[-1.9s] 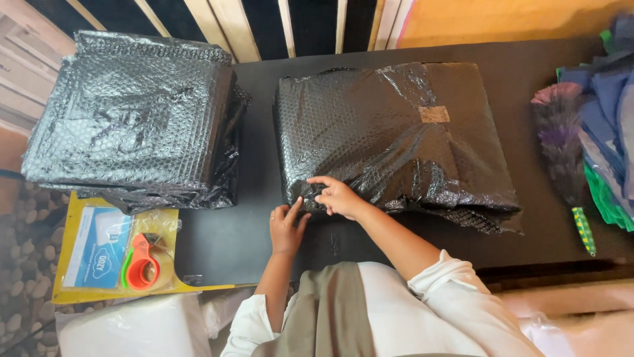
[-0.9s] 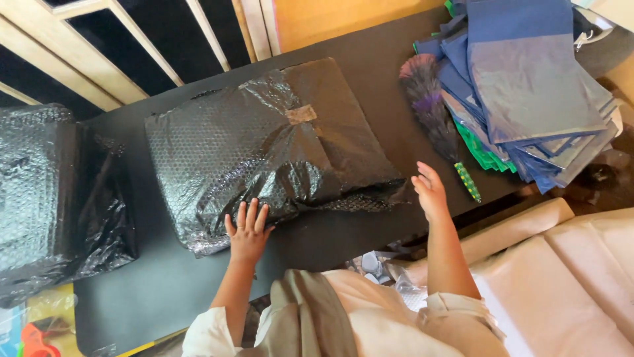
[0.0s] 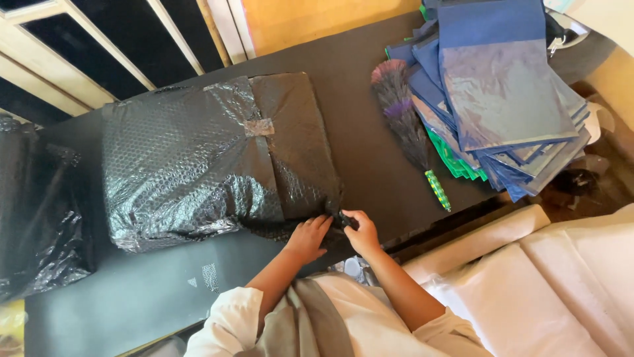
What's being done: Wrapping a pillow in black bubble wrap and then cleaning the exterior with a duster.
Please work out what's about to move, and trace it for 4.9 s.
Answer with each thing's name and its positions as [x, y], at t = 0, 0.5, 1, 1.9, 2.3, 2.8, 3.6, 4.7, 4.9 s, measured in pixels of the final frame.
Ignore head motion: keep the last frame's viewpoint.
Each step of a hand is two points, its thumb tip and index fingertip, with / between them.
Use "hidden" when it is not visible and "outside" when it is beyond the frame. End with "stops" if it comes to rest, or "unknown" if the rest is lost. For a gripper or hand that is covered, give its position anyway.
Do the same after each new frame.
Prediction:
left hand: [323, 253]/[331, 218] [314, 247]/[318, 224] [314, 222]/[314, 221] [269, 223]/[273, 210] [276, 218]/[279, 212] [283, 215]/[279, 207] [287, 207]/[285, 206] [271, 246]/[273, 240] [239, 260]/[239, 254]
right hand: [346, 227]/[343, 211] [336, 238]/[324, 213] [322, 224]/[312, 213] [315, 207]/[323, 214] [315, 208]/[325, 214] [315, 208]/[327, 215] [322, 208]/[334, 204] [323, 195]/[335, 187] [323, 200]/[334, 191]

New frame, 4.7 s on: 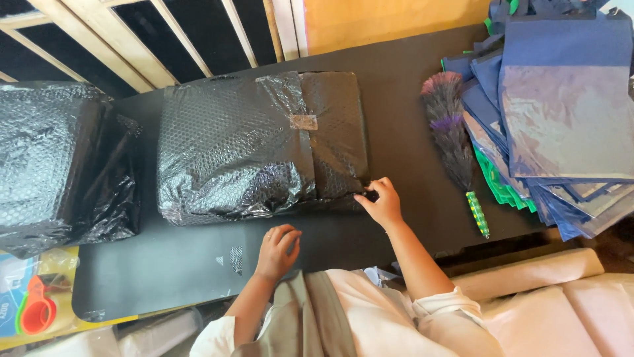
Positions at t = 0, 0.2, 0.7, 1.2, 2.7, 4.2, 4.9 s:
pillow wrapped in black bubble wrap: [263, 147] [264, 145] [254, 157] [259, 151] [248, 155] [248, 148] [246, 148]
piece of clear tape: hidden hidden hidden hidden [258, 252] [302, 234] [297, 234]
left hand: [297, 238]/[300, 233] [265, 246]/[266, 240] [164, 312]/[155, 312] [110, 336]/[130, 331] [254, 271]/[247, 262] [306, 239]/[299, 236] [301, 243]/[297, 232]
right hand: [355, 198]/[368, 191] [354, 202]/[367, 196] [310, 240]/[325, 235] [317, 242]/[333, 238] [311, 242]/[325, 238] stops

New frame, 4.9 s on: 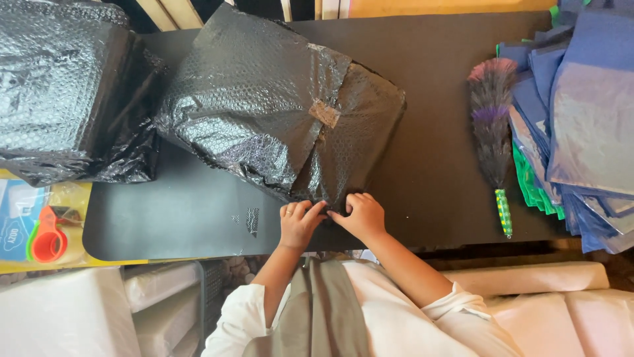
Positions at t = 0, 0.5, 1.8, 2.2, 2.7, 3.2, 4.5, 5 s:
pillow wrapped in black bubble wrap: [282, 109] [283, 112] [309, 135] stops
feather duster with green handle: [492, 137] [492, 137] [492, 137] [496, 136] [385, 65] [243, 133] [248, 102] [312, 178]
piece of clear tape: [323, 206] [322, 204] hidden [402, 198] stops
left hand: [325, 216]/[324, 204] [327, 218]/[323, 197] [258, 177]/[259, 174] [218, 179]/[192, 166] [224, 182]/[194, 167] [230, 191]/[202, 165] [226, 194]/[197, 168] [219, 157]/[212, 139]
right hand: [333, 215]/[351, 214] [332, 214]/[328, 200] [393, 206]/[391, 158] [487, 201]/[507, 191] [389, 167]/[397, 152] [309, 168]/[300, 160] [313, 132]/[309, 124] [395, 172]/[385, 167]

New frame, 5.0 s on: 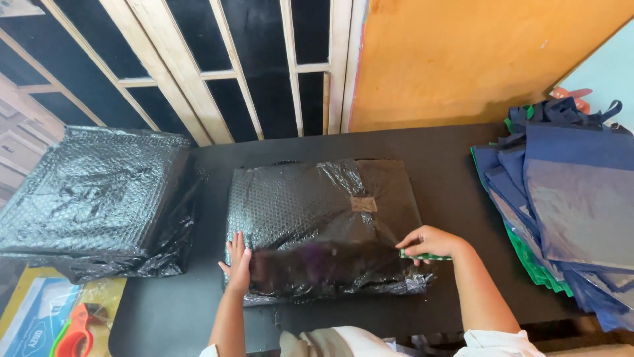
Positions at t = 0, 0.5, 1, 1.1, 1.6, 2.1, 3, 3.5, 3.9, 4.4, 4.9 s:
pillow wrapped in black bubble wrap: [325, 230] [325, 230] [325, 230] [325, 230] [325, 230] [325, 230] [325, 230] [325, 230] [324, 228] [335, 247] [326, 234]
feather duster with green handle: [332, 263] [339, 224] [381, 190] [351, 208] [397, 181] [414, 218] [431, 201] [419, 209] [454, 220] [454, 209] [454, 209]
left hand: [249, 247]/[242, 231] [278, 257]/[252, 236] [277, 256]/[251, 236] [277, 256]/[251, 236] [277, 256]/[251, 236] [277, 255]/[251, 235] [277, 255]/[252, 235] [277, 256]/[251, 235] [229, 263]/[220, 261] [167, 280]/[199, 268] [243, 251]/[213, 234]
right hand: [406, 254]/[396, 250] [412, 249]/[405, 238] [421, 236]/[419, 223] [422, 251]/[416, 237] [426, 231]/[427, 220] [461, 267]/[459, 258] [459, 259]/[461, 249] [453, 266]/[455, 257] [455, 271]/[466, 263] [524, 261]/[481, 247] [409, 250]/[437, 213]

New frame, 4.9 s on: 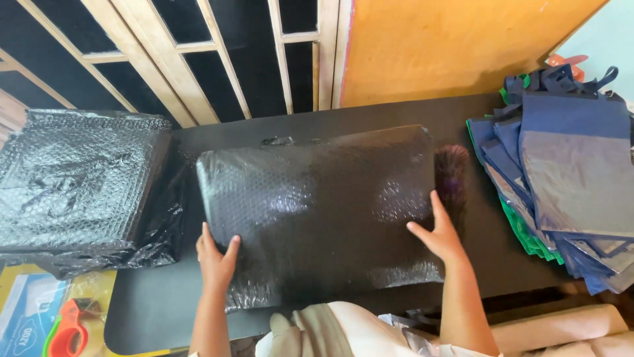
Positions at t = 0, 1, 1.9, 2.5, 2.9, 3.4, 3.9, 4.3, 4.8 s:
feather duster with green handle: [453, 188] [458, 153] [260, 191] [273, 174] [270, 187] [311, 242] [330, 177] [335, 190] [318, 236]
left hand: [236, 239]/[204, 224] [242, 247]/[223, 232] [230, 253]/[216, 242] stops
right hand: [407, 230]/[434, 192] [457, 216]/[458, 215] [341, 223]/[335, 212] [341, 217]/[337, 203] [338, 218]/[334, 206] [393, 243]/[384, 235] [399, 224]/[395, 210] [404, 226]/[400, 215] [408, 249]/[400, 239]

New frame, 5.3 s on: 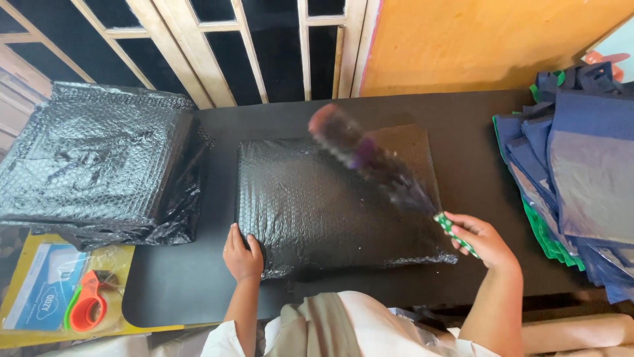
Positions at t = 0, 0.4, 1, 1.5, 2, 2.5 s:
feather duster with green handle: [381, 171] [410, 194] [385, 251] [428, 171] [466, 165] [489, 176]
left hand: [249, 236]/[236, 223] [249, 236]/[236, 223] [249, 236]/[236, 223] [248, 236]/[236, 224] [248, 236]/[235, 224] [246, 232]/[239, 242]
right hand: [453, 229]/[447, 216] [474, 249]/[469, 238] [473, 279]/[463, 268] [497, 248]/[490, 233] [502, 226]/[502, 217] [480, 209]/[489, 205]

